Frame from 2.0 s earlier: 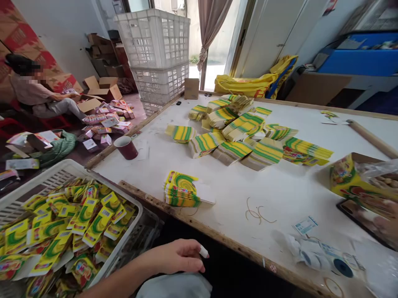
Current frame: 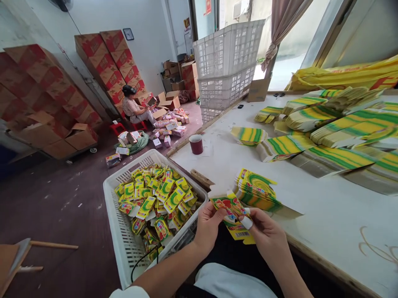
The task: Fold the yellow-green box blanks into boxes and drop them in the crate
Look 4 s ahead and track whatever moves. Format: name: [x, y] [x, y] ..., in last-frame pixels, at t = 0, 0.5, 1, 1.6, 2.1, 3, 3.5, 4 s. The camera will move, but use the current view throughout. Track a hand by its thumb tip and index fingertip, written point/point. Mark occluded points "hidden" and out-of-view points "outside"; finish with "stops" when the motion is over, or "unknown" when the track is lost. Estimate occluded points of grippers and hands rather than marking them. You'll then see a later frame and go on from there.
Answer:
yellow-green box blank: [231, 214] [243, 221] [247, 232] [247, 218] [244, 215] [248, 216] [249, 216] [246, 218]
left hand: [227, 209]/[228, 205] [252, 260]/[244, 220] [255, 261]/[244, 217] [237, 226]/[240, 208] [236, 222]/[235, 201] [230, 217]/[241, 207] [236, 216]/[243, 208] [236, 215]/[245, 204]
right hand: [240, 217]/[238, 214] [254, 232]/[248, 217] [248, 219]/[239, 204] [251, 218]/[250, 216] [253, 226]/[252, 224] [250, 223]/[249, 220] [251, 224]/[255, 224] [253, 227]/[256, 225]

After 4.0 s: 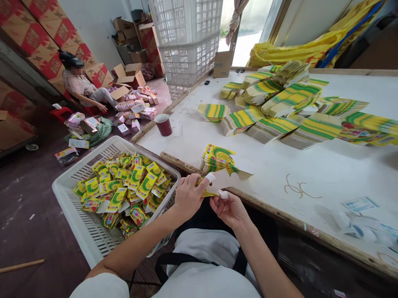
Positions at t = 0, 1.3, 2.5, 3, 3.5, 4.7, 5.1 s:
yellow-green box blank: [210, 188] [209, 187] [210, 187] [165, 170] [137, 176] stops
yellow-green box blank: [220, 156] [220, 156] [220, 156] [220, 156] [220, 154] [188, 179] [204, 180]
left hand: [203, 188]/[209, 177] [203, 199]/[203, 182] [203, 184]/[195, 175] [159, 171]/[155, 166] [194, 184]/[191, 172] [188, 172]/[189, 169] [189, 173]/[198, 169]
right hand: [216, 194]/[219, 192] [215, 193]/[212, 175] [220, 197]/[215, 191] [222, 179]/[227, 163] [233, 167]/[233, 155] [194, 199]/[195, 190] [217, 189]/[213, 190]

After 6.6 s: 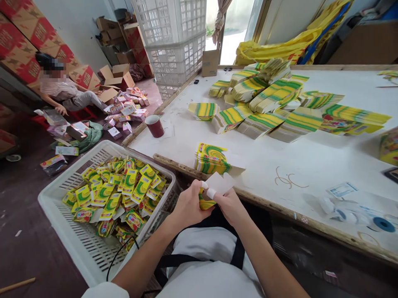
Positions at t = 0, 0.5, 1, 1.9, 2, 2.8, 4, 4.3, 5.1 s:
yellow-green box blank: [210, 193] [202, 188] [197, 190] hidden hidden hidden hidden hidden hidden
yellow-green box blank: [212, 153] [212, 153] [212, 153] [202, 159] [183, 178] [198, 193] [207, 190] [210, 191] [203, 191]
left hand: [209, 205]/[204, 186] [199, 198]/[197, 180] [199, 202]/[196, 179] [192, 183]/[189, 166] [176, 176]/[187, 166] [185, 188]/[195, 175] [214, 204]/[202, 174] [214, 207]/[205, 180] [199, 202]/[199, 185]
right hand: [205, 188]/[203, 186] [208, 191]/[202, 173] [205, 196]/[200, 191] [211, 177]/[215, 163] [196, 192]/[200, 176] [215, 187]/[201, 190] [224, 186]/[207, 185] [213, 187]/[207, 182] [210, 192]/[204, 175]

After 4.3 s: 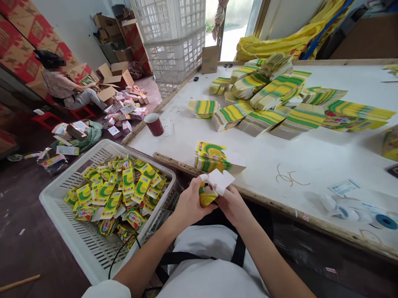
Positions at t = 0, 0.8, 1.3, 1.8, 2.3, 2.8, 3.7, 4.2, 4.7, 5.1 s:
yellow-green box blank: [211, 190] [203, 189] [201, 189] [205, 187] hidden hidden hidden hidden hidden hidden
yellow-green box blank: [211, 151] [211, 151] [211, 151] [211, 151] [211, 151] [178, 178] [197, 191] [198, 177] [205, 190] [211, 189]
left hand: [214, 205]/[206, 179] [200, 200]/[199, 183] [200, 201]/[198, 182] [206, 200]/[201, 181] [161, 171]/[145, 160] [171, 172]/[185, 165] [203, 208]/[197, 177] [206, 192]/[192, 167] [210, 202]/[203, 172] [214, 206]/[207, 179]
right hand: [213, 185]/[208, 180] [210, 190]/[204, 173] [209, 199]/[200, 191] [209, 192]/[207, 169] [225, 160]/[223, 150] [195, 191]/[196, 175] [210, 189]/[200, 193] [216, 186]/[216, 176] [213, 183]/[207, 187] [211, 182]/[206, 179]

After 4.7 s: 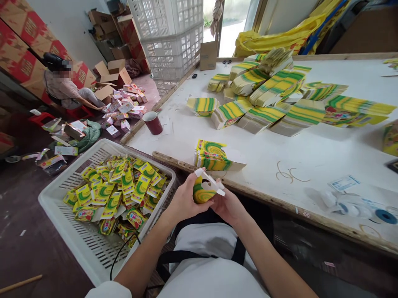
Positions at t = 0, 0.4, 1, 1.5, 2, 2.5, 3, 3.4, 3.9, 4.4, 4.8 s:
yellow-green box blank: [205, 189] [212, 188] [204, 188] [204, 185] [204, 184] [201, 178] [202, 178] [206, 180] [210, 183] [132, 167] hidden
left hand: [210, 201]/[203, 171] [215, 205]/[207, 178] [203, 200]/[200, 178] [202, 196]/[200, 178] [201, 197]/[198, 177] [196, 178]/[188, 173] [197, 178]/[188, 171] [202, 182]/[195, 174] [204, 184]/[199, 176] [133, 169]/[123, 165] [172, 170]/[163, 158]
right hand: [214, 182]/[207, 186] [212, 181]/[206, 178] [212, 188]/[204, 174] [216, 190]/[210, 183] [215, 193]/[211, 185] [212, 185]/[208, 179] [212, 185]/[206, 180] [213, 183]/[216, 162] [215, 179]/[216, 167] [221, 156]/[225, 146] [224, 157]/[226, 147]

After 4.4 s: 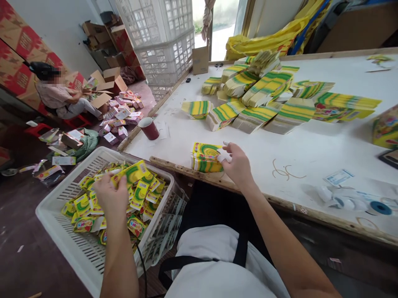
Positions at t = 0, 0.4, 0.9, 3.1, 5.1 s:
yellow-green box blank: [208, 151] [207, 150] [161, 171] [193, 179] [196, 185]
left hand: [131, 176]/[120, 173] [170, 174]/[160, 164] [152, 162]/[168, 160] unknown
right hand: [217, 158]/[220, 148] [220, 159]/[221, 149] [176, 190]/[181, 174] [200, 186]/[206, 174] [197, 184]/[188, 174]

